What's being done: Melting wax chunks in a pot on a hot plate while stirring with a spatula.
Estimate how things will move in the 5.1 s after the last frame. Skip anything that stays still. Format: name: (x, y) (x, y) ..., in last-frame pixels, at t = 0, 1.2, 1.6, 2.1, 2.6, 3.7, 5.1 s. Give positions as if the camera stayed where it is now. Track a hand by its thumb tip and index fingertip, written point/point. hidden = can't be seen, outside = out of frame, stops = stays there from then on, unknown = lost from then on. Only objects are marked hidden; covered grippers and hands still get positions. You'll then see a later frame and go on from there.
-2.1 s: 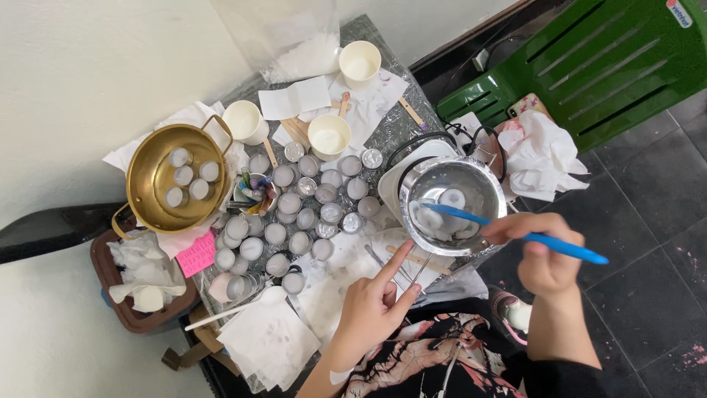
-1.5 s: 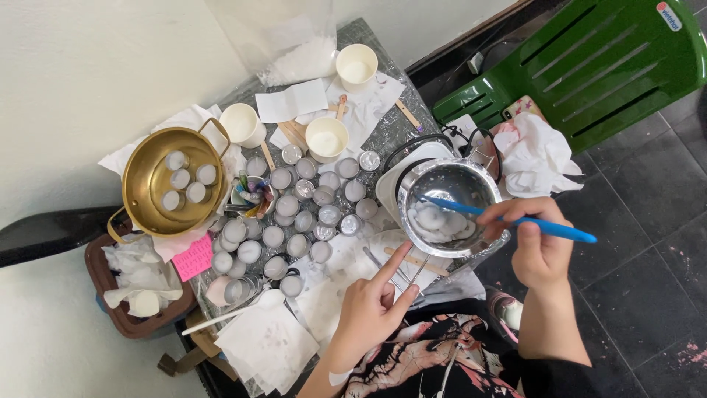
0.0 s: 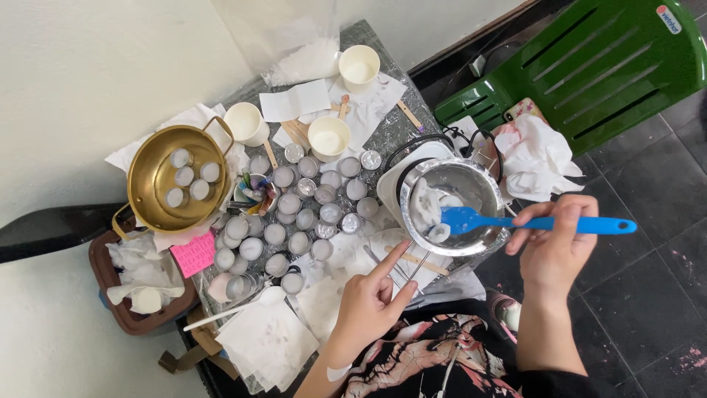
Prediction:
blue silicone spatula: (535, 223) (493, 234) (531, 219) (504, 216) (514, 222) (527, 237) (512, 214)
right hand: (568, 201)/(555, 205) (508, 234)/(495, 228) (571, 220)/(545, 214) (516, 227)/(507, 215) (521, 225)/(514, 221) (550, 259)/(541, 237) (534, 226)/(529, 212)

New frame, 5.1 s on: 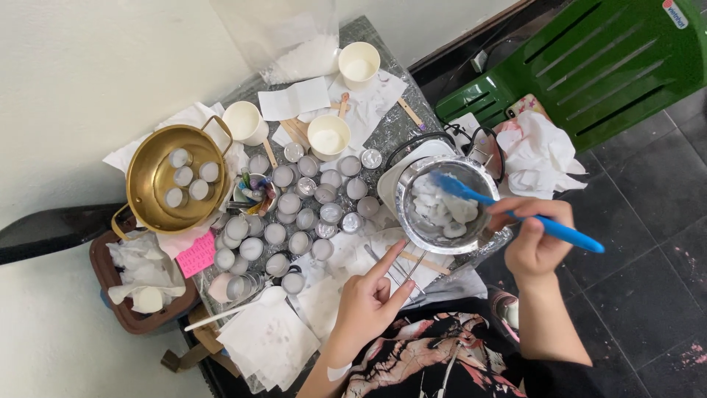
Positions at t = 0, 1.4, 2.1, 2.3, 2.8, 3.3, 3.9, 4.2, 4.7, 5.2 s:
blue silicone spatula: (516, 213) (524, 216) (524, 232) (503, 233) (502, 233) (503, 222) (493, 227) (507, 221) (568, 241) (571, 243)
right hand: (539, 226)/(534, 211) (535, 230)/(525, 211) (583, 260)/(529, 233) (535, 255)/(500, 233) (518, 249)/(500, 231) (533, 244)/(504, 221) (518, 246)/(497, 227) (531, 237)/(508, 219) (635, 279)/(600, 239) (633, 274)/(594, 239)

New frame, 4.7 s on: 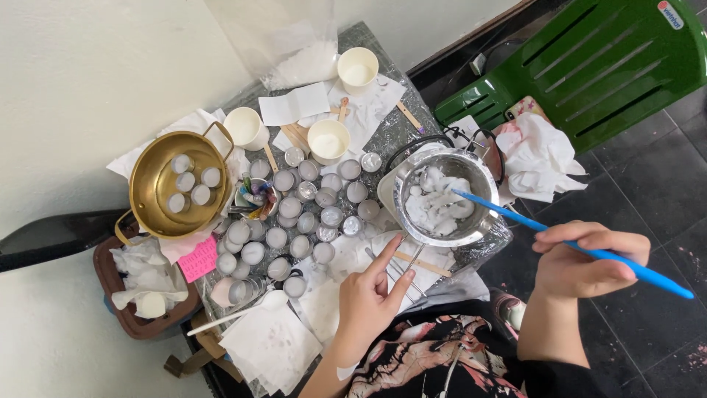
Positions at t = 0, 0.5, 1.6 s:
blue silicone spatula: (563, 239) (567, 241) (510, 207)
right hand: (629, 275)/(595, 237) (628, 271)/(590, 238) (511, 201)/(506, 199)

